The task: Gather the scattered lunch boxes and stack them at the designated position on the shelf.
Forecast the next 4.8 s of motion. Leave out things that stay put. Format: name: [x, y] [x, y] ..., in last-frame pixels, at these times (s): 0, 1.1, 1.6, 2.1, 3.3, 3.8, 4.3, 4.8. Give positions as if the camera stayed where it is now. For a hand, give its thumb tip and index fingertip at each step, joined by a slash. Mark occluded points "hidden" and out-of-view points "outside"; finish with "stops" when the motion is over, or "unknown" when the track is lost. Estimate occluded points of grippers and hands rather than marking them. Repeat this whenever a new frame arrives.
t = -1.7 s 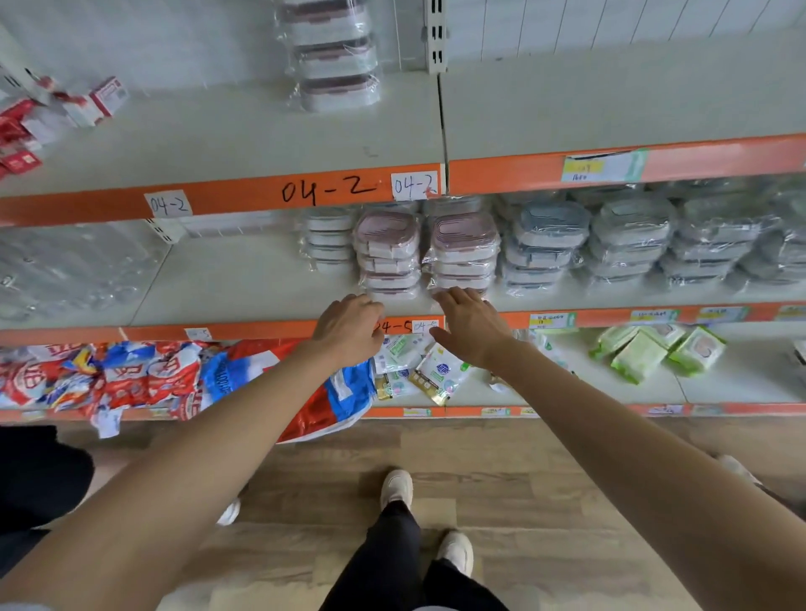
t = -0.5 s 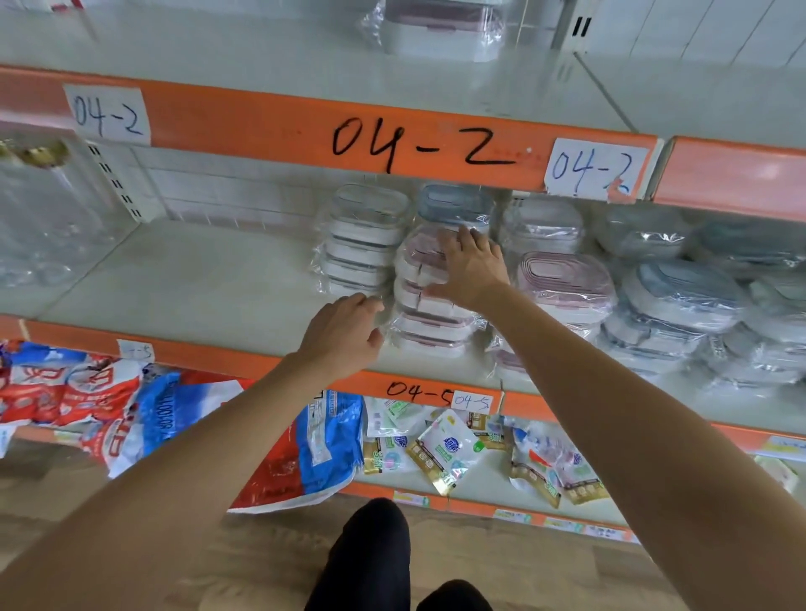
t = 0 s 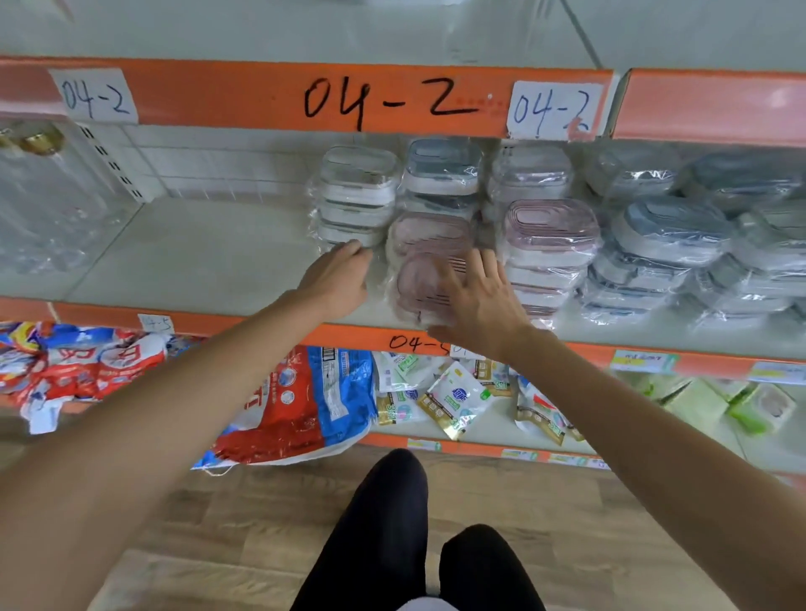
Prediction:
pink-lidded lunch box: [435, 287] [493, 348] [523, 348] [598, 68] [606, 24] [628, 9] [614, 32] outside
pink-lidded lunch box: [428, 237] [434, 268] [394, 304] outside outside outside outside [408, 9]
left hand: [354, 275]/[363, 260] [434, 317]/[423, 238] [398, 370]/[394, 261] [428, 76]/outside [475, 38]/outside outside [432, 39]/outside [375, 47]/outside
right hand: [429, 329]/[440, 260] [482, 391]/[504, 328] [528, 424]/[537, 325] [589, 127]/outside outside outside [623, 47]/outside outside

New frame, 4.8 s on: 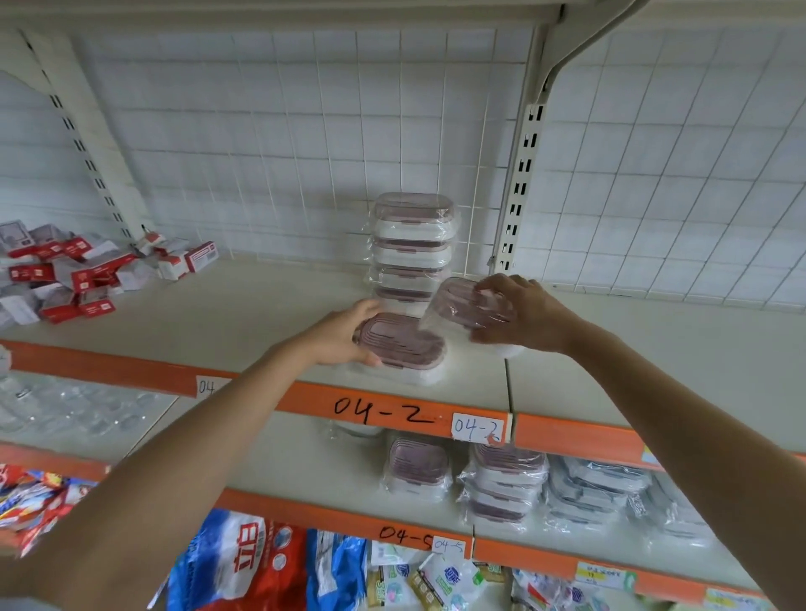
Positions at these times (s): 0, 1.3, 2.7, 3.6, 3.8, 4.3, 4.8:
pink-lidded lunch box: [472, 314] [396, 311] stops
pink-lidded lunch box: [418, 460] [418, 460] [418, 460] [396, 467] [380, 479] [424, 537] [446, 547]
pink-lidded lunch box: [416, 486] [416, 486] [416, 486] [416, 486] [416, 486] [392, 489] [393, 484]
left hand: [378, 372]/[381, 306] [376, 349]/[377, 315] [382, 538]/[386, 510] [351, 509]/[348, 501] [344, 512]/[343, 504] [381, 512]/[382, 470] [390, 509]/[402, 455]
right hand: [471, 338]/[475, 291] [411, 347]/[405, 289] [439, 551]/[438, 506] [399, 498]/[410, 445] [378, 500]/[390, 457] [425, 572]/[442, 516] [438, 575]/[459, 521]

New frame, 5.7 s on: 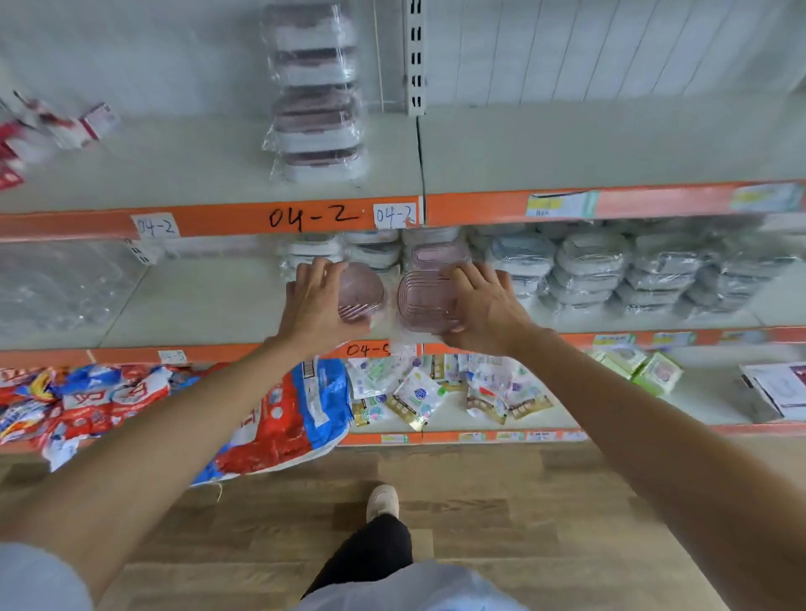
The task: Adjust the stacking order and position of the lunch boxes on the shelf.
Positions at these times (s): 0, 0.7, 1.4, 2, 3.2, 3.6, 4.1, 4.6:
pink-lidded lunch box: [432, 302] [524, 163] [530, 126] [533, 132] [427, 94] [311, 10] [295, 48] [302, 53]
pink-lidded lunch box: [351, 294] [447, 153] [464, 110] [467, 111] [304, 78] [294, 83] [289, 90] [296, 91]
left hand: [367, 322]/[346, 269] [466, 169]/[438, 142] [473, 115]/[451, 113] [462, 152]/[445, 98] [305, 109]/[292, 51] [284, 101]/[248, 55] [288, 85]/[273, 59] [285, 87]/[274, 71]
right hand: [440, 335]/[444, 271] [520, 180]/[536, 141] [533, 129]/[532, 108] [525, 148]/[548, 118] [406, 116]/[435, 80] [302, 40]/outside [302, 70]/[293, 22] [316, 83]/[302, 15]

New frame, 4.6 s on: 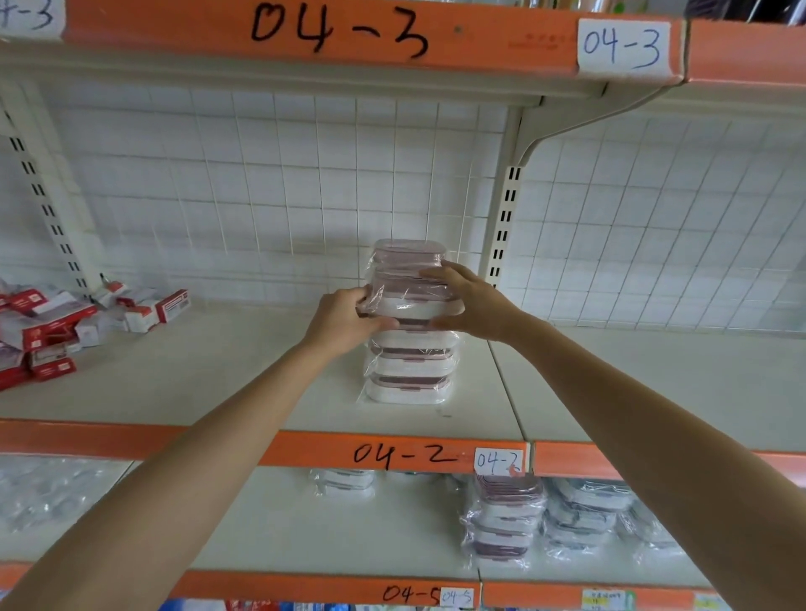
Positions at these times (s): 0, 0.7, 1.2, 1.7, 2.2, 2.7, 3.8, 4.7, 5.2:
green-lidded lunch box: hidden hidden hidden hidden [367, 460] [367, 460] [378, 534] [380, 537] [395, 573]
green-lidded lunch box: hidden hidden hidden hidden [359, 470] [359, 470] [356, 463] [361, 476] [345, 542]
left hand: [397, 324]/[385, 306] [391, 335]/[383, 326] [366, 370]/[336, 377] [382, 498]/[375, 487] [362, 603]/[357, 553] [340, 533]/[328, 503] [328, 477]/[323, 452] [366, 505]/[353, 449] [356, 581]/[334, 509]
right hand: [427, 323]/[421, 267] [427, 345]/[448, 323] [460, 377]/[470, 348] [474, 514]/[461, 483] outside/[420, 563] [380, 541]/[383, 497] [409, 555]/[392, 524] [371, 552]/[389, 505] [382, 598]/[393, 534]

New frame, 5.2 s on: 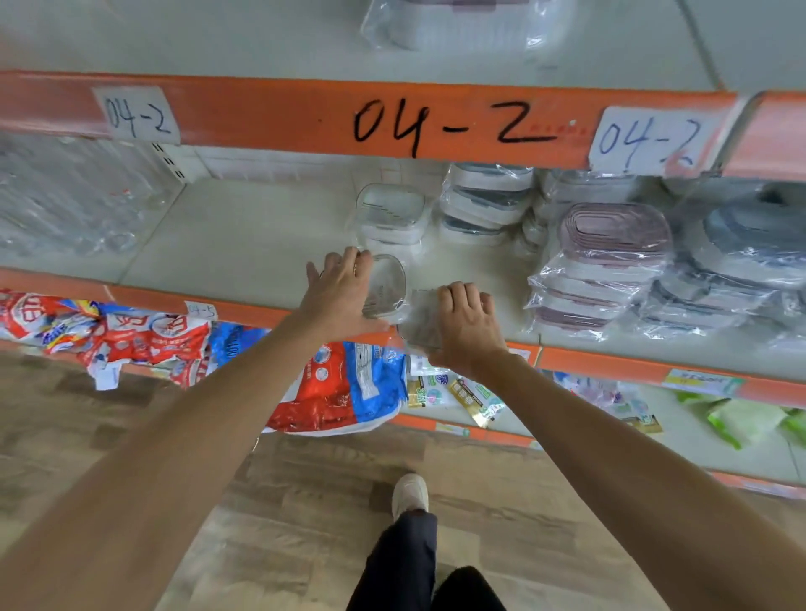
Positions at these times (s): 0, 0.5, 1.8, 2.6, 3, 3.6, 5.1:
green-lidded lunch box: [431, 320] [537, 361] outside outside outside outside outside
green-lidded lunch box: [375, 286] [443, 316] outside [713, 7] [710, 4] [677, 5] outside
left hand: [391, 327]/[366, 255] [462, 379]/[429, 260] [752, 49]/outside outside outside outside [423, 279]/[418, 222]
right hand: [420, 346]/[438, 287] [498, 397]/[524, 310] outside outside outside outside [583, 308]/[525, 223]

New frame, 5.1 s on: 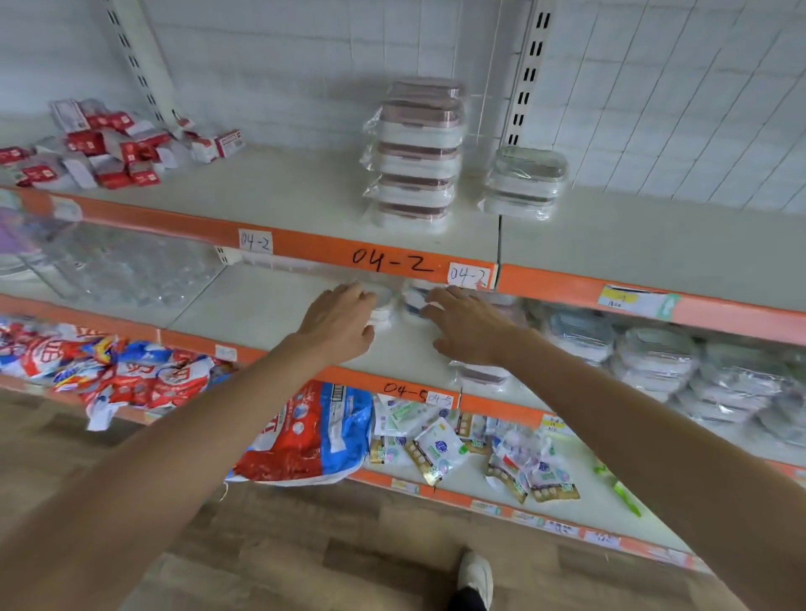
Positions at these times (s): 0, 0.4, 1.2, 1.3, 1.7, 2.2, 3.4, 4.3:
green-lidded lunch box: [379, 300] [379, 300] [363, 297] [364, 304] [375, 340] [388, 354] [402, 367] [607, 259]
green-lidded lunch box: [380, 321] [380, 321] [361, 316] [362, 323] [372, 362] [369, 345] [312, 350] [526, 241]
left hand: [373, 320]/[374, 299] [341, 363]/[337, 339] [341, 347]/[335, 331] [342, 348]/[335, 332] [346, 360]/[340, 350] [371, 361]/[364, 332] [311, 380]/[316, 321] [546, 260]/[530, 216]
right hand: [432, 335]/[415, 303] [385, 368]/[385, 330] [371, 312]/[364, 288] [375, 317]/[365, 294] [382, 350]/[375, 326] [384, 371]/[405, 338] [398, 390]/[416, 331] [595, 259]/[604, 243]

